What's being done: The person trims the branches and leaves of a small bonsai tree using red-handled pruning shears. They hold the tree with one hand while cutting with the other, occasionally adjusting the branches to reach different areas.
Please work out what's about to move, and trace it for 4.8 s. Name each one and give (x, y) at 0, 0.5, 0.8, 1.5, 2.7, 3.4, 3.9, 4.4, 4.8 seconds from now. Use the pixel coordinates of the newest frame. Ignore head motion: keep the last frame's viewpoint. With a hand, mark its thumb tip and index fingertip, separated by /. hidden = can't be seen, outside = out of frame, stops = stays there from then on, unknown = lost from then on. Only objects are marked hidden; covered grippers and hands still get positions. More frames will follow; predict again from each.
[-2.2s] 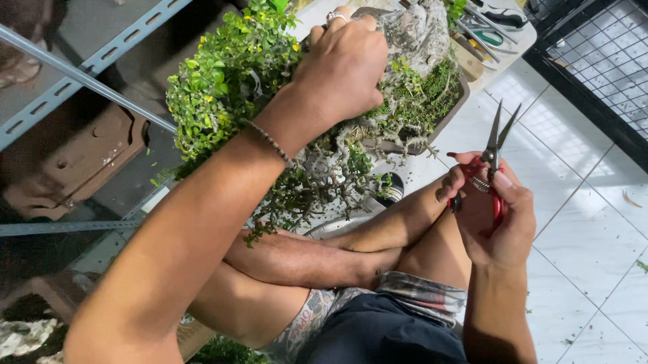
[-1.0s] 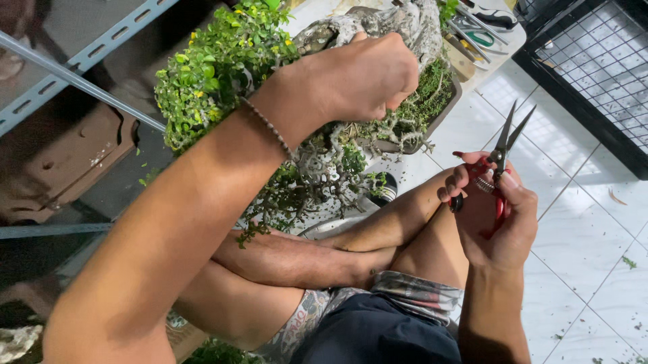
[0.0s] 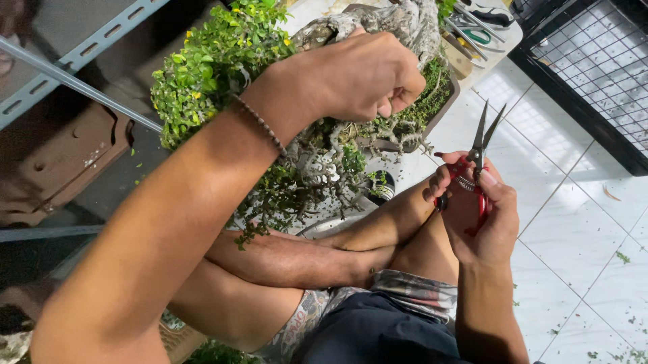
red-handled pruning shears: (473, 166) (475, 166) (473, 167) (472, 169) (479, 171) (477, 171) (436, 192) (415, 181) (411, 181)
left hand: (370, 90)/(379, 108) (372, 84)/(376, 104) (384, 108)/(384, 118) (378, 103)/(359, 113) (382, 100)/(371, 112) (378, 97)/(375, 110) (387, 94)/(407, 102) (398, 107)/(400, 111) (398, 106)/(400, 109)
right hand: (483, 177)/(448, 159) (486, 177)/(449, 158) (484, 176)/(447, 158) (483, 181)/(447, 161) (490, 183)/(451, 164) (485, 184)/(449, 163) (430, 203)/(430, 185) (406, 187)/(421, 167) (404, 185)/(416, 168)

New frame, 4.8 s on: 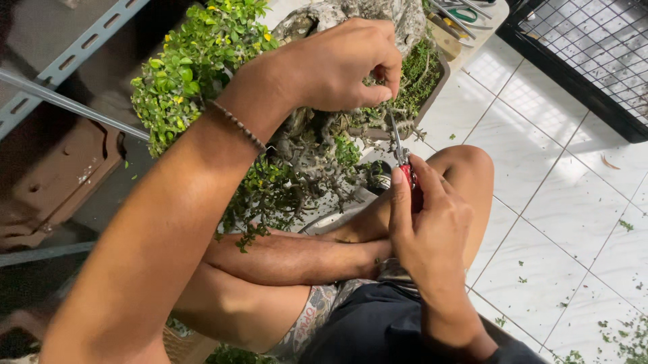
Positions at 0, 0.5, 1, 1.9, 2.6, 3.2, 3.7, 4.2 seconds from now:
red-handled pruning shears: (405, 169) (405, 167) (404, 164) (403, 164) (481, 81) (445, 100) (438, 102) (515, 108)
left hand: (385, 93)/(388, 96) (387, 94)/(390, 95) (385, 93)/(390, 94) (388, 91)/(388, 93) (374, 67)/(384, 74) (355, 80)/(378, 94) (352, 81)/(377, 88) (377, 70)/(381, 70)
right hand: (398, 174)/(409, 155) (396, 170)/(403, 160) (398, 172)/(404, 159) (395, 170)/(404, 160) (492, 89)/(485, 91) (463, 99)/(445, 101) (454, 102)/(443, 110) (516, 97)/(523, 126)

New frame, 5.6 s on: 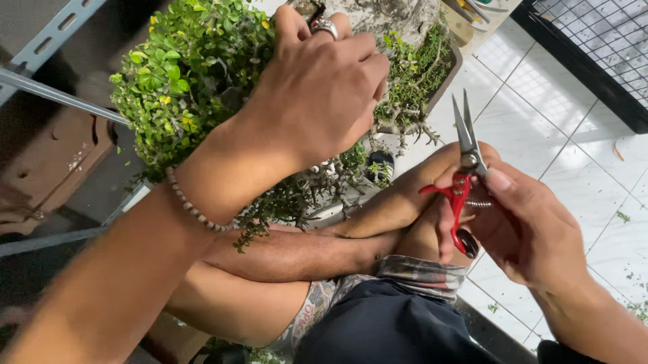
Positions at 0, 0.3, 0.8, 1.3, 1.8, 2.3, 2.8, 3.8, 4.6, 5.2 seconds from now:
red-handled pruning shears: (470, 174) (427, 189) (451, 159) (445, 140) (442, 129) (540, 151) (502, 150) (479, 178) (475, 164) (469, 160)
left hand: (367, 92)/(368, 99) (376, 110)/(371, 117) (374, 99)/(362, 121) (379, 95)/(363, 115) (379, 93)/(361, 105) (367, 102)/(367, 109) (371, 118)/(367, 127) (374, 98)/(346, 113) (379, 107)/(357, 112) (373, 105)/(358, 126)
right hand: (494, 174)/(439, 189) (446, 185)/(402, 209) (456, 171)/(454, 185) (450, 147)/(468, 170) (432, 137)/(453, 145) (536, 166)/(532, 146) (518, 168)/(498, 152) (494, 173)/(445, 184) (483, 146)/(450, 177) (477, 143)/(448, 180)

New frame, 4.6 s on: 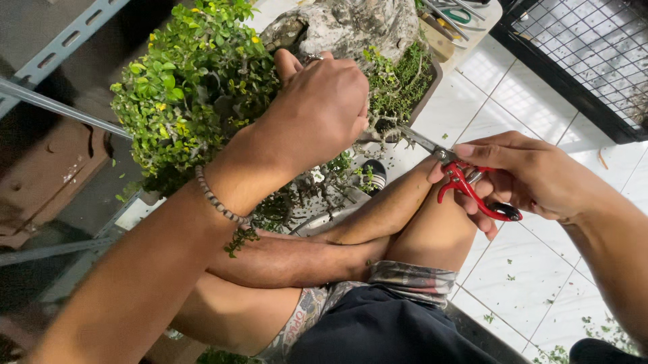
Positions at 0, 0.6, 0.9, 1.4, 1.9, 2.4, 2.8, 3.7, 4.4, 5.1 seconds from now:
red-handled pruning shears: (454, 167) (447, 163) (452, 158) (467, 139) (441, 136) (427, 132) (421, 132) (462, 109) (440, 99) (435, 88)
left hand: (364, 115)/(343, 120) (358, 114)/(344, 133) (361, 114)/(338, 134) (373, 78)/(359, 61) (336, 74)/(370, 66) (339, 69)/(364, 69) (338, 68)/(366, 68) (337, 78)/(358, 69) (341, 71)/(338, 81) (338, 77)/(337, 85)
right hand: (459, 150)/(431, 180) (454, 147)/(430, 182) (462, 147)/(432, 177) (475, 156)/(461, 137) (439, 139)/(440, 127) (419, 128)/(424, 116) (408, 128)/(416, 116) (452, 113)/(454, 94) (446, 112)/(428, 89) (439, 100)/(449, 76)

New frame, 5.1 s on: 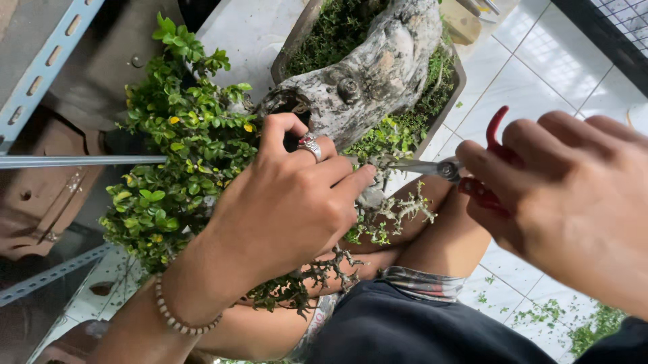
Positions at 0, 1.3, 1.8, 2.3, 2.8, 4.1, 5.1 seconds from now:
red-handled pruning shears: (460, 173) (442, 182) (430, 189) (493, 203) (539, 224) (399, 183) (504, 177)
left hand: (348, 182)/(346, 190) (327, 179)/(336, 194) (337, 187)/(338, 192) (341, 184)/(351, 178) (357, 182)/(355, 185) (325, 145)/(355, 152) (322, 151)/(350, 151)
right hand: (463, 186)/(477, 163) (455, 169)/(475, 170) (470, 192)/(463, 168) (487, 222)/(494, 191) (522, 224)/(522, 215) (387, 183)/(398, 181) (491, 185)/(500, 162)

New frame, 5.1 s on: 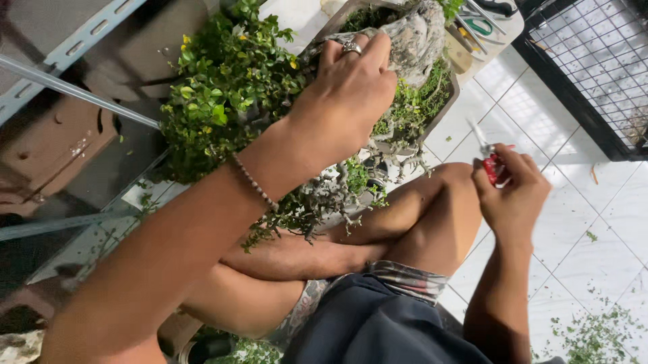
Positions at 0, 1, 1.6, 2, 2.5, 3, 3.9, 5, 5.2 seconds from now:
red-handled pruning shears: (491, 161) (482, 183) (481, 184) (450, 135) (437, 129) (502, 108) (501, 145) (526, 161) (525, 160)
left hand: (352, 100)/(374, 103) (355, 111)/(362, 115) (364, 93)/(367, 104) (369, 94)/(360, 107) (365, 103)/(365, 101) (371, 110)/(373, 103) (383, 94)/(384, 102) (372, 100)/(370, 91) (388, 93)/(391, 68)
right hand: (480, 167)/(488, 148) (467, 185)/(478, 169) (469, 185)/(474, 175) (456, 147)/(443, 126) (440, 142)/(433, 118) (500, 120)/(499, 101) (496, 159)/(494, 139) (522, 154)/(523, 152) (520, 155)/(521, 156)

